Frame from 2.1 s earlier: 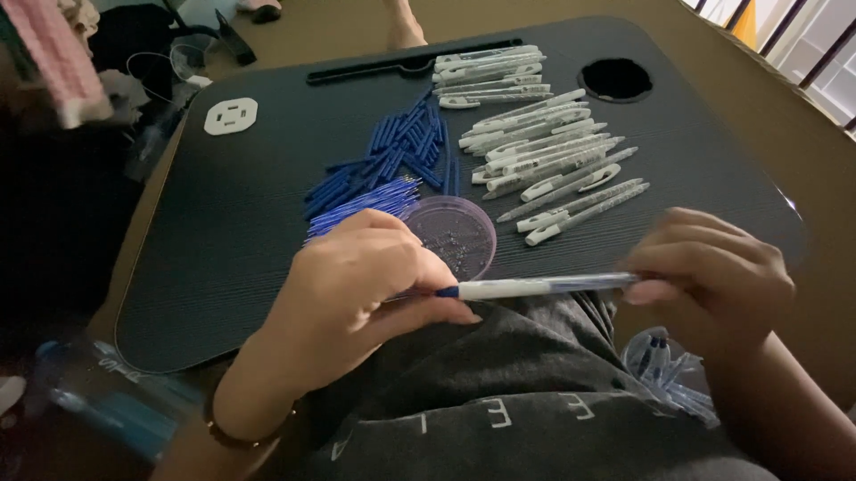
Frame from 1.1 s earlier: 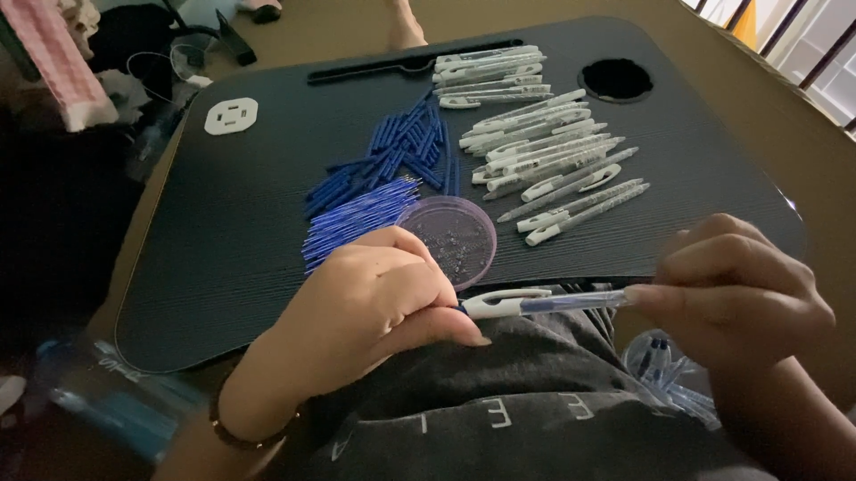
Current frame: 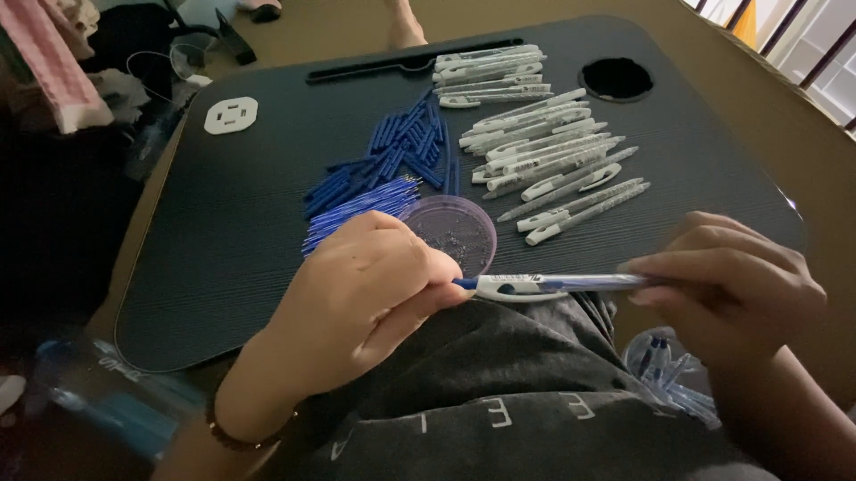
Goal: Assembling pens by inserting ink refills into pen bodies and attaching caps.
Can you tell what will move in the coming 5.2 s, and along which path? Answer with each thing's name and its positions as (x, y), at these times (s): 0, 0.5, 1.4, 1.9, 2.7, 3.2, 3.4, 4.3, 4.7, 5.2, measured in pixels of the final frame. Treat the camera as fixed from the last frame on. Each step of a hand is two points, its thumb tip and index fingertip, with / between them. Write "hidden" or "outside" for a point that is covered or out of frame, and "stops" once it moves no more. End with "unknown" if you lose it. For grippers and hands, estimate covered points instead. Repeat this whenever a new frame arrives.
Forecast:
white and clear pen body: (588, 214) (588, 214) (588, 214) (588, 214) (588, 215) (612, 270) (581, 229) (548, 264) (608, 189) (635, 165)
left hand: (463, 300)/(456, 291) (465, 307)/(458, 298) (471, 328)/(452, 303) (473, 333)/(450, 304) (466, 305)/(445, 285) (427, 257)/(449, 245) (433, 258)/(437, 257) (458, 279)/(466, 268) (388, 189)/(389, 171) (339, 215)/(336, 211)

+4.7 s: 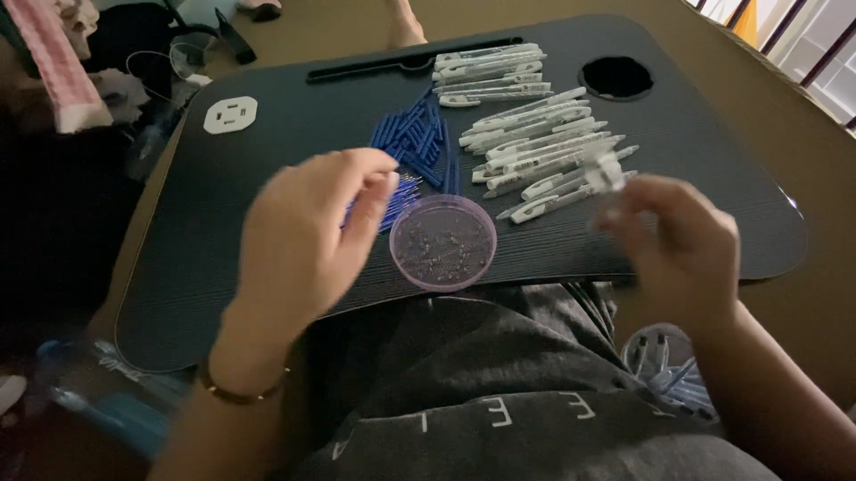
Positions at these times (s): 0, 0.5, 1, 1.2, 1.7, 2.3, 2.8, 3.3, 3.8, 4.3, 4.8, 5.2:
white and clear pen body: (609, 187) (636, 163) (569, 206) (562, 211) (558, 224) (561, 230) (557, 239) (583, 215) (607, 193) (592, 202) (560, 243) (555, 246)
thin blue ink refill: hidden hidden (409, 208) (422, 219) (426, 237) (381, 192) (406, 204) (556, 82) (692, 79) (655, 84) (455, 240) (436, 250)
dark blue pen cap: hidden hidden hidden hidden hidden hidden hidden hidden hidden (302, 195) (324, 122) (387, 179)
left hand: (389, 187)/(391, 169) (341, 214)/(338, 210) (388, 222)/(386, 220) (405, 231)/(401, 229) (413, 247)/(425, 232) (420, 217)/(400, 202) (444, 226)/(424, 211) (398, 209)/(399, 166) (302, 215)/(299, 205) (295, 199)/(291, 177) (387, 227)/(376, 182) (400, 249)/(393, 258)
right hand: (610, 220)/(615, 197) (620, 198)/(629, 183) (582, 224)/(579, 203) (579, 224)/(573, 209) (574, 230)/(565, 220) (568, 242)/(565, 227) (564, 251)/(558, 238) (584, 237)/(579, 226) (592, 228)/(602, 216) (585, 229)/(593, 224) (566, 252)/(565, 243) (563, 255)/(560, 245)

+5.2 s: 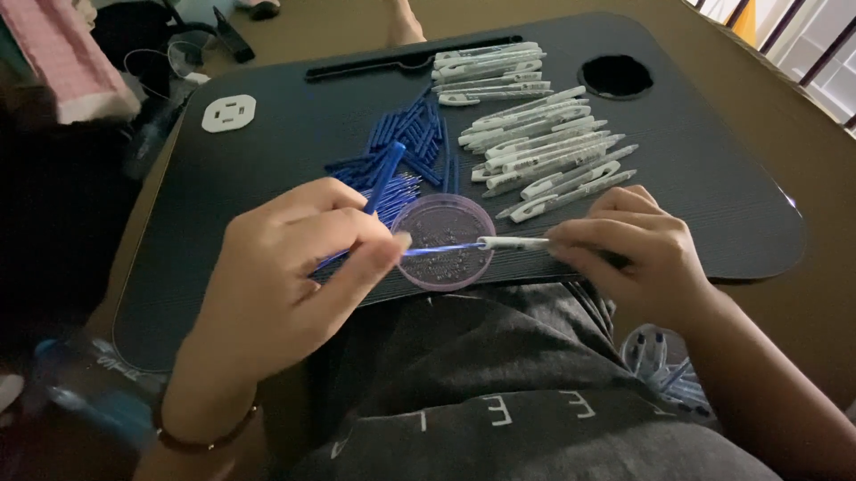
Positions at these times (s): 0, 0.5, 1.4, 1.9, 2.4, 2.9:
white and clear pen body: (552, 244) (558, 241) (564, 241) (558, 254) (550, 289) (558, 304)
thin blue ink refill: (435, 250) (434, 233) (534, 238) (547, 255) hidden hidden
dark blue pen cap: (384, 178) (377, 160) (457, 245) (460, 261) (467, 292) hidden
left hand: (398, 249)/(391, 258) (398, 237)/(391, 236) (422, 267)/(422, 262) (427, 273)/(433, 269) (473, 308)/(484, 279) (481, 332)/(492, 305)
right hand: (562, 254)/(559, 245) (561, 254)/(560, 241) (573, 251)/(570, 238) (574, 257)/(572, 251) (574, 297)/(573, 288) (584, 308)/(581, 303)

